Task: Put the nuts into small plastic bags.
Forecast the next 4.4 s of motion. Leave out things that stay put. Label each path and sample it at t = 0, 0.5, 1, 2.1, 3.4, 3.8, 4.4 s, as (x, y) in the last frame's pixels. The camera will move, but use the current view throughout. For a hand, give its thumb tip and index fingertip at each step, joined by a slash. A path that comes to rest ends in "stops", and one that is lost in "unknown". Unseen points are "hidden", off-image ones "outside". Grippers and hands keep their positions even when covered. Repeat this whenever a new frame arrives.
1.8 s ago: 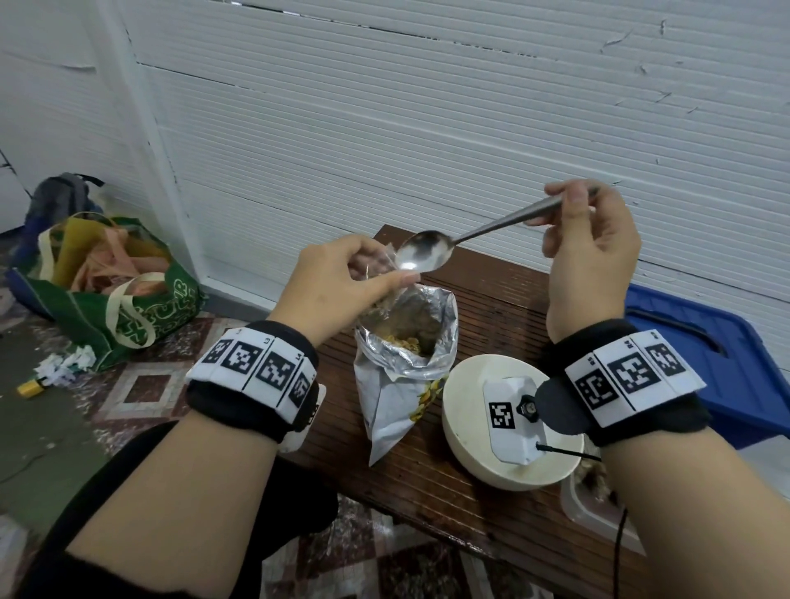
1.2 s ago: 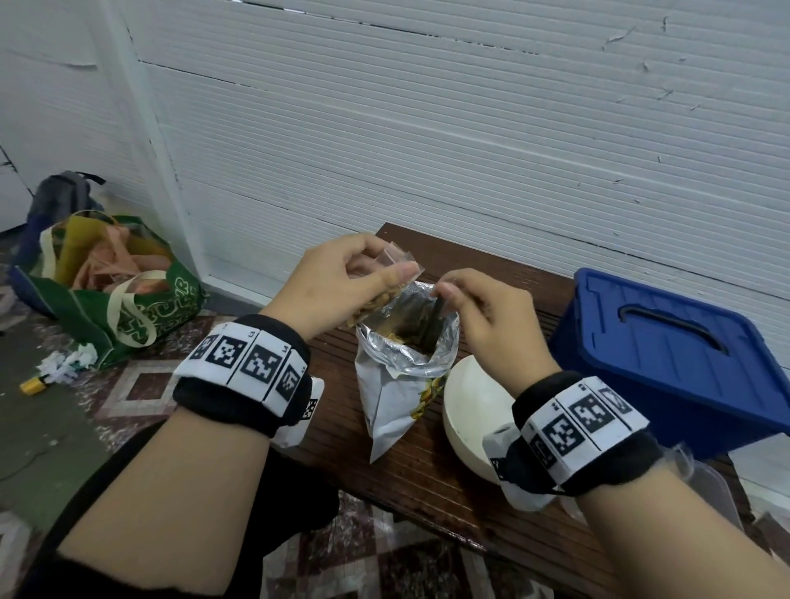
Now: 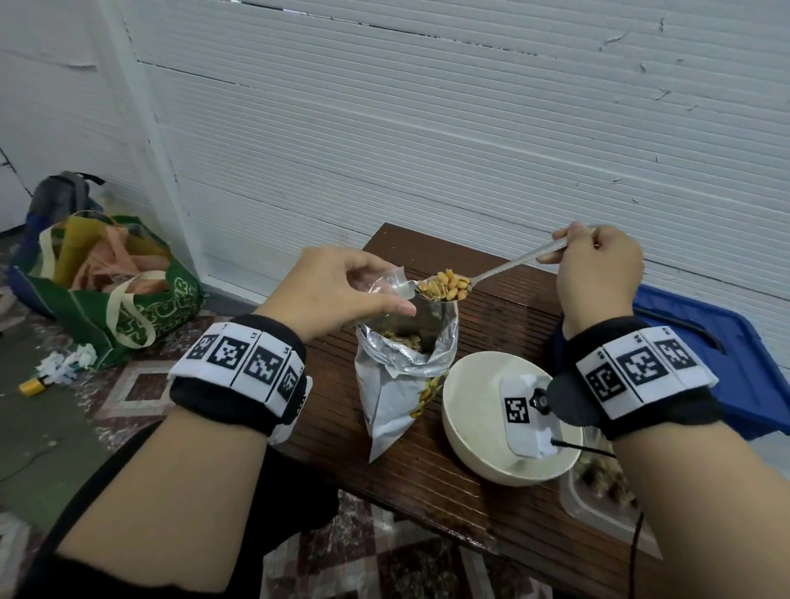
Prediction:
metal spoon: (500, 268) (476, 262) (489, 220) hidden (470, 302) stops
small clear plastic bag: (388, 287) (399, 292) (394, 275) (521, 312) (700, 499) (699, 502) (699, 493)
left hand: (418, 313)/(405, 273) (434, 334)/(421, 276) (427, 298)/(403, 260) (553, 315)/(540, 260) (549, 423)/(525, 397) (542, 414)/(527, 411) (526, 390)/(529, 396)
right hand: (582, 223)/(550, 234) (539, 215)/(511, 229) (563, 174)/(535, 183) (598, 268)/(562, 299) (713, 464)/(711, 495) (714, 454)/(707, 477) (735, 421)/(727, 429)

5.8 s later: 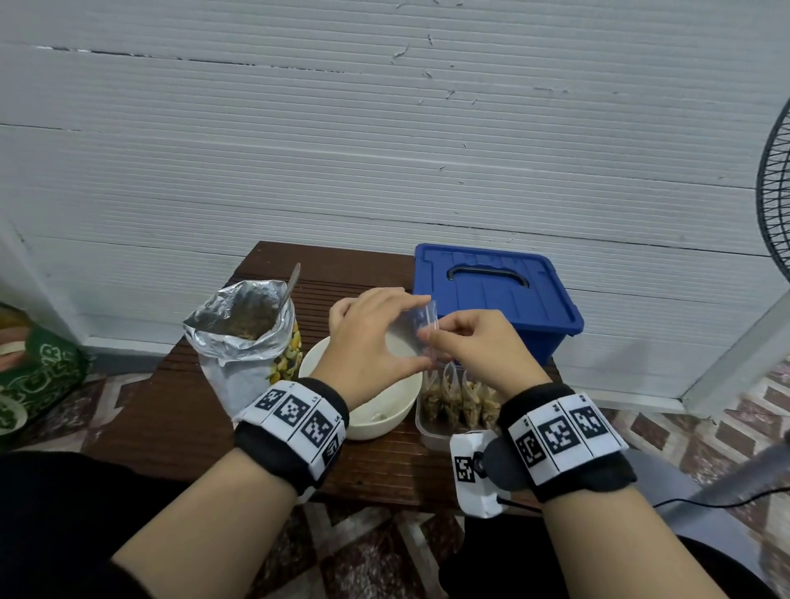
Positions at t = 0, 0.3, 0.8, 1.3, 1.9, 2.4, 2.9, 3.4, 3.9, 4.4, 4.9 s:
metal spoon: (290, 285) (290, 285) (290, 285) (290, 285) (290, 285) (294, 285) (258, 313) (295, 306) (322, 263) (296, 261) (259, 234)
small clear plastic bag: (413, 330) (408, 330) (398, 329) (345, 300) (197, 255) (213, 269) (215, 273) (202, 268) (200, 295) (220, 294) (217, 277)
left hand: (445, 363)/(432, 297) (440, 352)/(424, 310) (422, 344)/(411, 317) (365, 316)/(354, 282) (224, 262)/(204, 241) (238, 275)/(229, 265) (242, 279)/(233, 271) (229, 276)/(221, 261) (224, 315)/(224, 279) (245, 314)/(240, 277) (244, 286)/(235, 269)
right hand: (418, 332)/(421, 345) (436, 307)/(424, 329) (426, 307)/(422, 331) (400, 268)/(387, 292) (292, 282)/(305, 274) (277, 286)/(290, 304) (252, 295)/(263, 311) (319, 266)/(311, 283) (356, 222)/(342, 237) (322, 219)/(310, 235) (276, 201)/(267, 211)

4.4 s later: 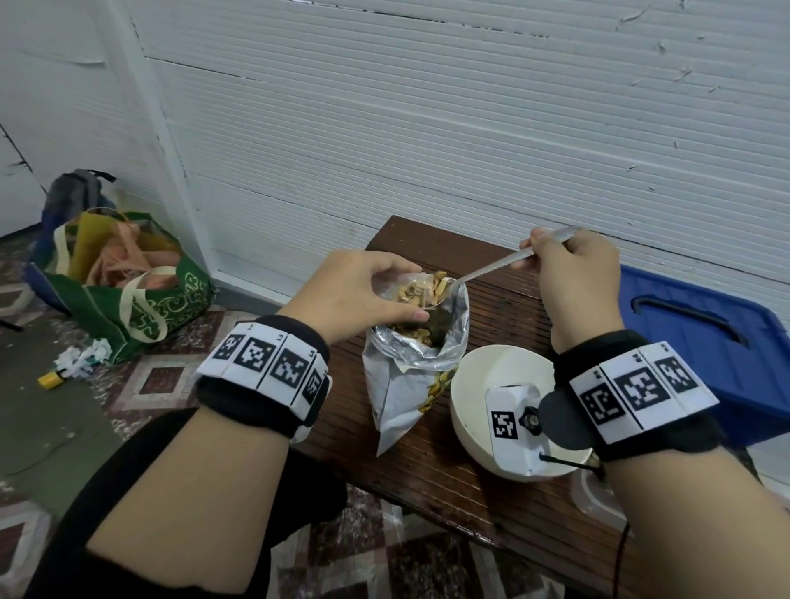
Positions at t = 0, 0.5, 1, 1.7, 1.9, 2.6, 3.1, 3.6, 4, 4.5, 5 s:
metal spoon: (486, 268) (478, 237) (477, 278) (459, 317) (470, 310) (508, 257) (476, 235) (478, 275) (444, 309) (454, 318) (487, 298)
small clear plastic bag: (405, 290) (410, 272) (392, 266) (394, 267) (388, 262) (398, 283) (403, 274) (391, 268) (394, 268) (391, 269) (385, 265)
left hand: (432, 320)/(425, 274) (440, 291)/(428, 267) (421, 278)/(410, 262) (424, 279)/(413, 263) (420, 276)/(410, 253) (430, 313)/(424, 269) (434, 293)/(423, 266) (417, 270)/(407, 261) (420, 272)/(409, 264) (419, 274)/(409, 264) (416, 280)/(407, 262)
right hand: (538, 227)/(517, 243) (518, 204)/(503, 214) (501, 240)/(492, 252) (488, 280)/(473, 302) (520, 271)/(503, 285) (566, 213)/(544, 228) (520, 195)/(506, 210) (507, 232)/(497, 250) (450, 292)/(453, 315) (481, 281)/(464, 302) (541, 263)/(522, 276)

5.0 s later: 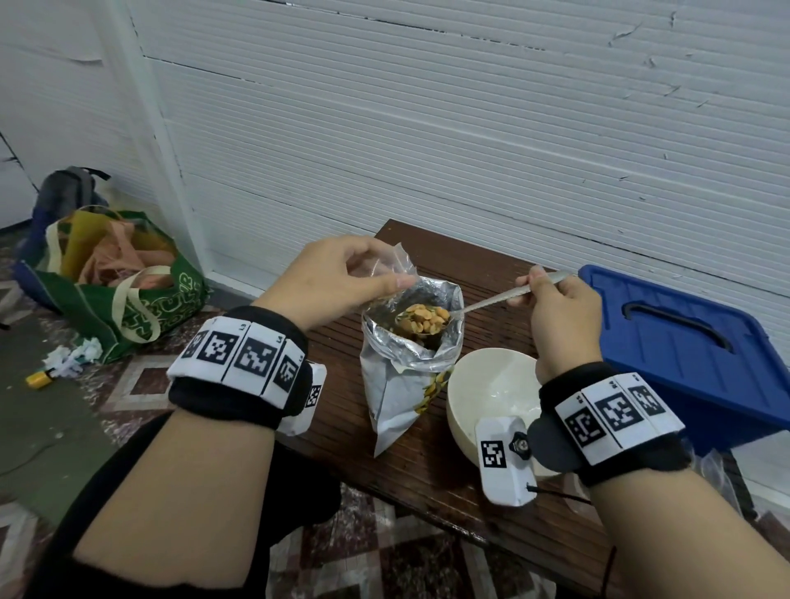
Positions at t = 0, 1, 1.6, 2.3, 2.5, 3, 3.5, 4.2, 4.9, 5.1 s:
metal spoon: (484, 301) (473, 249) (502, 265) (481, 285) (476, 290) (463, 303) stops
small clear plastic bag: (386, 268) (401, 280) (382, 259) (513, 293) (630, 366) (662, 479) (630, 495) stops
left hand: (417, 283)/(408, 265) (438, 301)/(426, 268) (408, 251)/(397, 238) (519, 269)/(511, 246) (609, 345)/(602, 314) (641, 468)/(627, 443) (620, 495)/(603, 450) (544, 446)/(528, 415) (543, 344)/(540, 344) (544, 345)/(536, 337)
right hand: (537, 268)/(519, 281) (513, 204)/(496, 220) (556, 217)/(536, 234) (574, 280)/(546, 300) (652, 304)/(618, 324) (730, 380)/(693, 391) (713, 384)/(677, 394) (685, 362)/(652, 373) (588, 379)/(575, 391) (581, 395)/(575, 399)

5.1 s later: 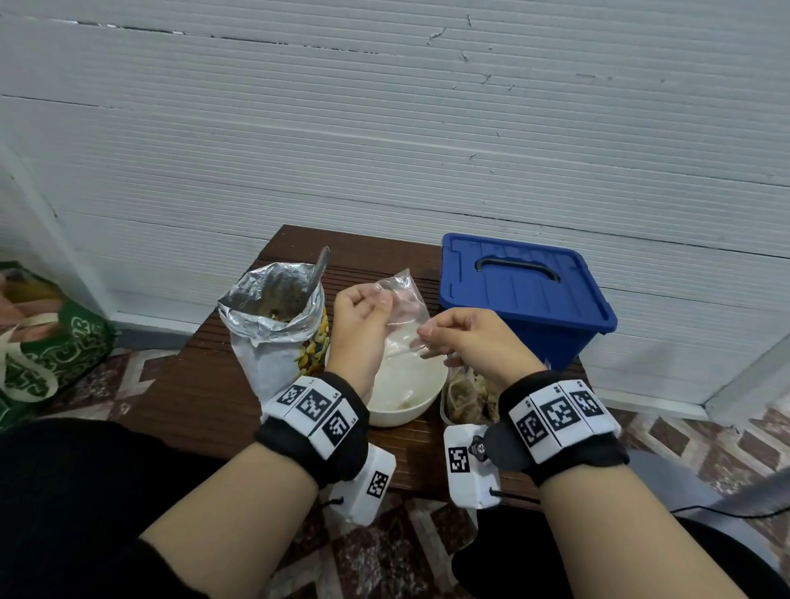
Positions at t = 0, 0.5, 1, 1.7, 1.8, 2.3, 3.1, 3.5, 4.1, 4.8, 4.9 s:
metal spoon: (315, 275) (315, 275) (315, 275) (315, 275) (315, 275) (315, 275) (315, 275) (312, 291) (315, 295) (342, 281) (342, 275)
small clear plastic bag: (404, 310) (405, 315) (419, 323) (411, 330) (411, 330) (383, 305) (240, 253) (250, 260) (252, 259) (238, 260) (232, 261)
left hand: (385, 297)/(379, 291) (384, 298)/(364, 295) (403, 315)/(369, 294) (447, 355)/(434, 316) (447, 353)/(431, 321) (406, 328)/(396, 286) (270, 258)/(257, 253) (275, 265)/(267, 266) (277, 264)/(273, 268) (268, 266)/(260, 257) (265, 271)/(255, 256)
right hand: (417, 331)/(417, 336) (420, 328)/(429, 327) (438, 340)/(445, 337) (435, 319)/(433, 331) (436, 328)/(434, 334) (420, 287)/(412, 308) (319, 276)/(328, 259) (310, 272)/(309, 284) (314, 273)/(306, 292) (376, 242)/(357, 254) (377, 235)/(358, 248)

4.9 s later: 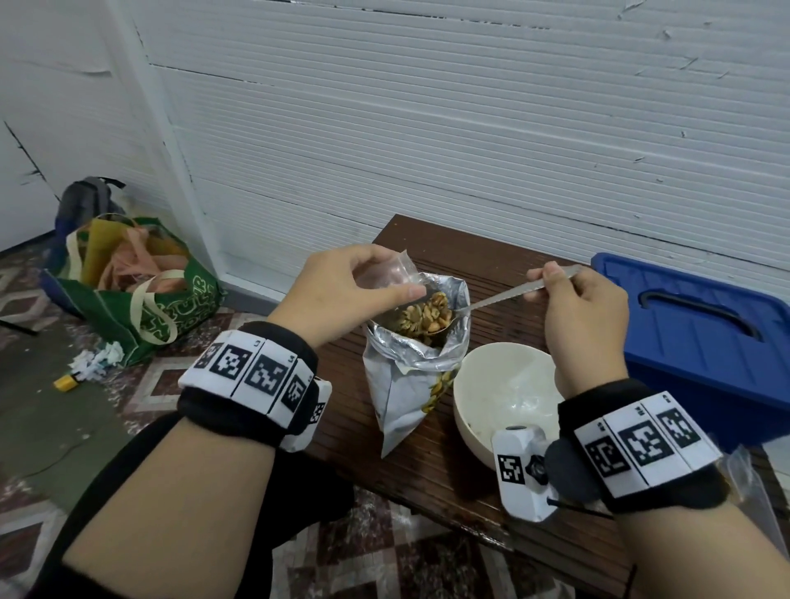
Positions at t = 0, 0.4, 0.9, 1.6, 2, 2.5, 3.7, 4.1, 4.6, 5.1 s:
metal spoon: (491, 299) (507, 280) (477, 286) (480, 268) (488, 252) (509, 261) (475, 308) (496, 288) (507, 270) (486, 265)
small clear plastic bag: (389, 273) (393, 292) (406, 301) (417, 297) (411, 278) (392, 257) (390, 263) (379, 282) (389, 290) (403, 290)
left hand: (425, 292)/(410, 268) (419, 326)/(407, 274) (441, 331)/(421, 291) (453, 326)/(431, 283) (449, 298)/(425, 272) (420, 274)/(407, 255) (420, 288)/(409, 253) (414, 315)/(409, 273) (415, 324)/(407, 278) (432, 322)/(421, 278)
right hand: (555, 263)/(526, 274) (573, 244)/(543, 254) (527, 252)/(506, 275) (533, 234)/(507, 239) (546, 224)/(518, 228) (568, 229)/(542, 237) (521, 273)/(496, 285) (554, 253)/(527, 260) (573, 231)/(546, 240) (546, 223)/(516, 237)

